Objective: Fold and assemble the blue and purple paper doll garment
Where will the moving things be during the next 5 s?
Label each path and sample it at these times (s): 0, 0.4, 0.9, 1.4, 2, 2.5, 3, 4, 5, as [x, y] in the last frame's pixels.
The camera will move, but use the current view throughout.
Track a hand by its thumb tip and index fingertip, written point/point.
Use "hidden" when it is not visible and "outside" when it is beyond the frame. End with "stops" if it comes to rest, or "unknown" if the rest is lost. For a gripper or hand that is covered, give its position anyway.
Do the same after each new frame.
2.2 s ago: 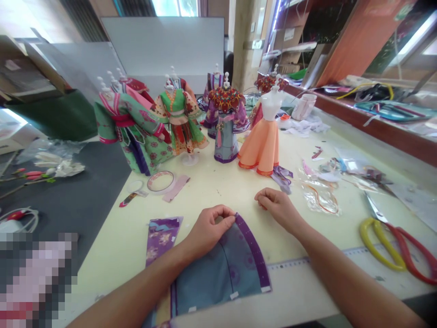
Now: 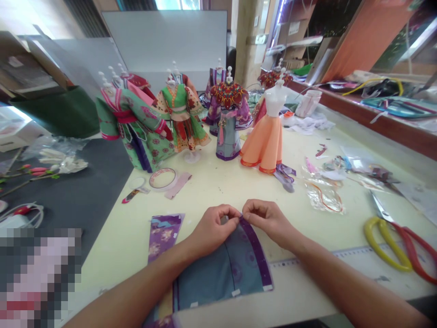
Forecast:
blue and purple doll garment: [213, 268] [213, 267] [213, 270] [213, 270] [213, 271] [207, 270] [206, 272] [201, 275] [202, 274]
left hand: [238, 219]/[242, 220] [230, 219]/[239, 214] [227, 224]/[237, 217] [226, 222]/[237, 217] [228, 224]/[237, 225] [226, 218]/[233, 217] [217, 230]/[221, 233] stops
right hand: [245, 213]/[247, 220] [247, 211]/[247, 217] [249, 214]/[248, 218] [249, 212]/[248, 214] [251, 210]/[249, 211] [242, 231]/[235, 233] [244, 226]/[237, 227] [230, 227]/[229, 232] [231, 227]/[230, 231]

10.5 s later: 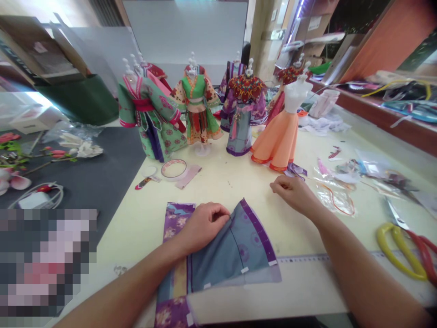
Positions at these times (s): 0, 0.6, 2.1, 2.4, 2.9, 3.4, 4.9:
left hand: [228, 217]/[231, 221] [227, 216]/[231, 220] [226, 221]/[232, 218] [227, 224]/[232, 218] [211, 213]/[213, 219] [206, 233]/[206, 236] [217, 217]/[218, 221]
right hand: [274, 186]/[280, 194] [254, 197]/[247, 197] [263, 216]/[259, 208] [261, 214]/[257, 207] [263, 215]/[256, 206] [260, 201]/[258, 198] [227, 216]/[224, 218]

